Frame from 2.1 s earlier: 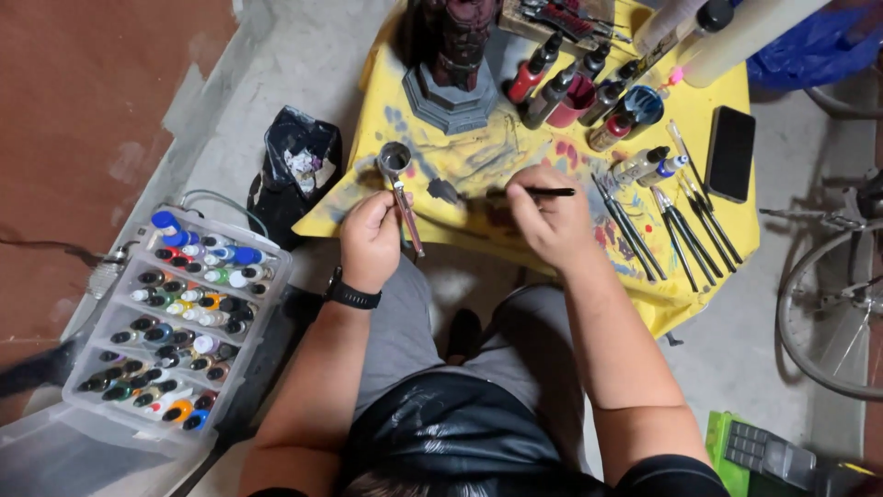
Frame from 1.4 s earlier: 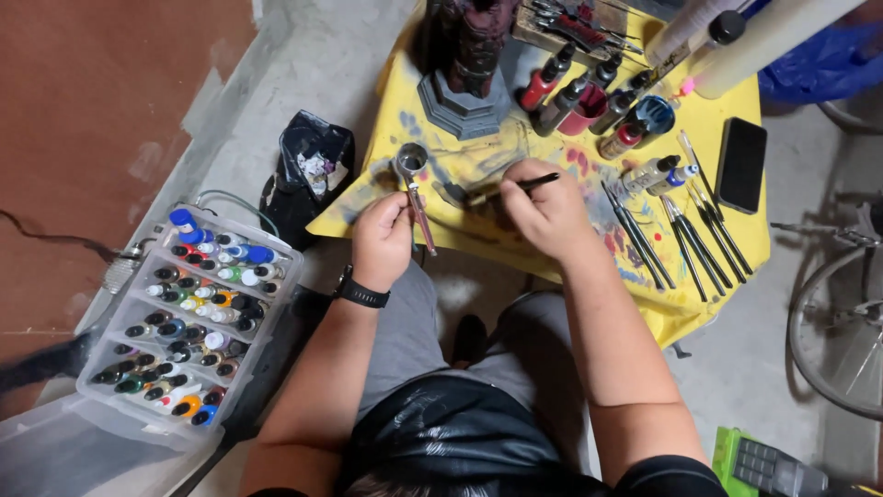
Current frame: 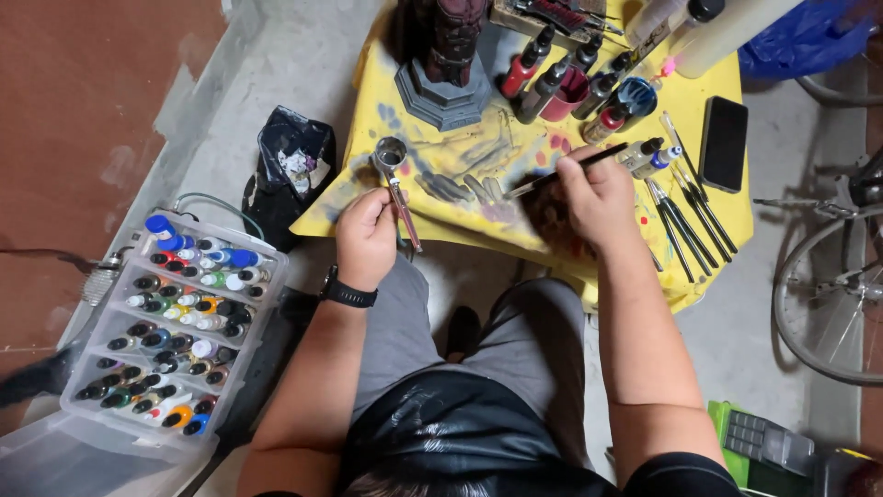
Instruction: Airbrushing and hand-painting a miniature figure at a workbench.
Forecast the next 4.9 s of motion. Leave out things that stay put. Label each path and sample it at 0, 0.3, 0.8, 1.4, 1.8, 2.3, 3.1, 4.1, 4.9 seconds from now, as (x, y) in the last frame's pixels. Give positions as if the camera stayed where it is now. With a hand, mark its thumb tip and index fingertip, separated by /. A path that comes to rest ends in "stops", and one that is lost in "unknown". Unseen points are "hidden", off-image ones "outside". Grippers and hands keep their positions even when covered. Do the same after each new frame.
black flat paintbrush: (566, 171) (576, 162) (590, 145) (577, 164) (597, 235) (552, 273) (576, 288) (618, 276) (585, 306)
right hand: (570, 159)/(563, 169) (578, 150)/(573, 161) (588, 135)/(582, 147) (575, 161)/(576, 160) (578, 227)/(572, 232) (548, 275)/(537, 265) (569, 290)/(561, 280) (627, 271)/(614, 270) (577, 305)/(578, 294)

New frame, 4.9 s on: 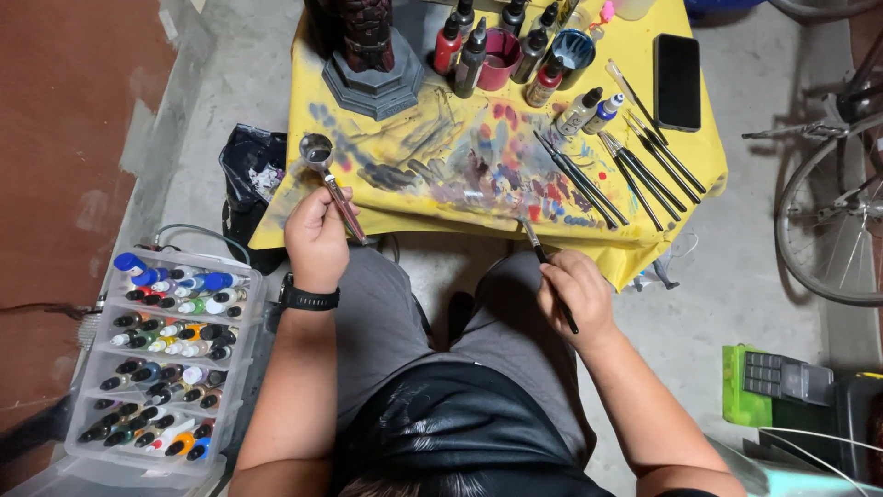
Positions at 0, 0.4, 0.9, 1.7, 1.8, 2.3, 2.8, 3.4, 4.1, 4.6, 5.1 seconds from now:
black flat paintbrush: (549, 276) (573, 283) (580, 278) (574, 285) (609, 282) (666, 107) (664, 84) (688, 87) (686, 152) (645, 165) (653, 156)
right hand: (542, 276)/(541, 266) (568, 285)/(561, 278) (576, 284)/(570, 271) (578, 283)/(561, 279) (598, 272)/(591, 270) (653, 110)/(647, 98) (646, 77)/(652, 101) (670, 87)/(668, 101) (691, 160)/(686, 141) (641, 189)/(644, 165) (596, 192)/(602, 198)

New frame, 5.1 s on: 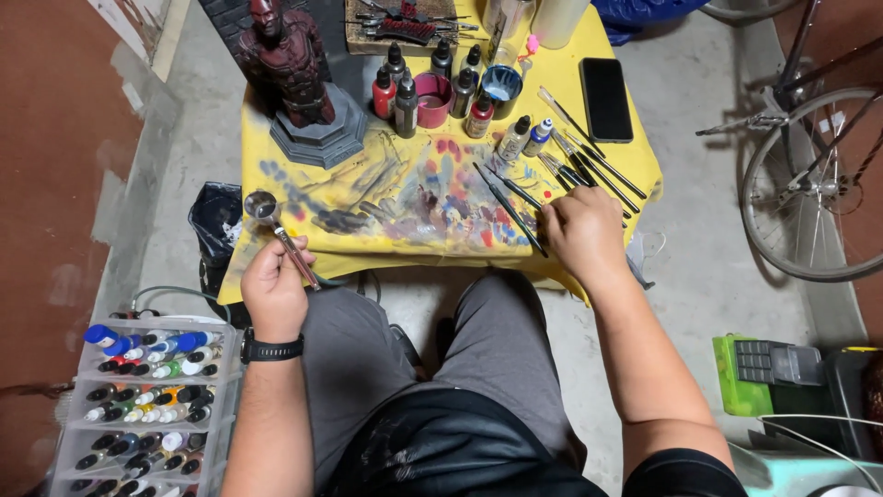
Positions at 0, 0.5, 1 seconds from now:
bunch of thin dark detail brushes: (523, 195) (520, 192) (500, 220)
right hand: (546, 210)/(553, 214) (542, 209)/(548, 208) (521, 240)/(538, 237)

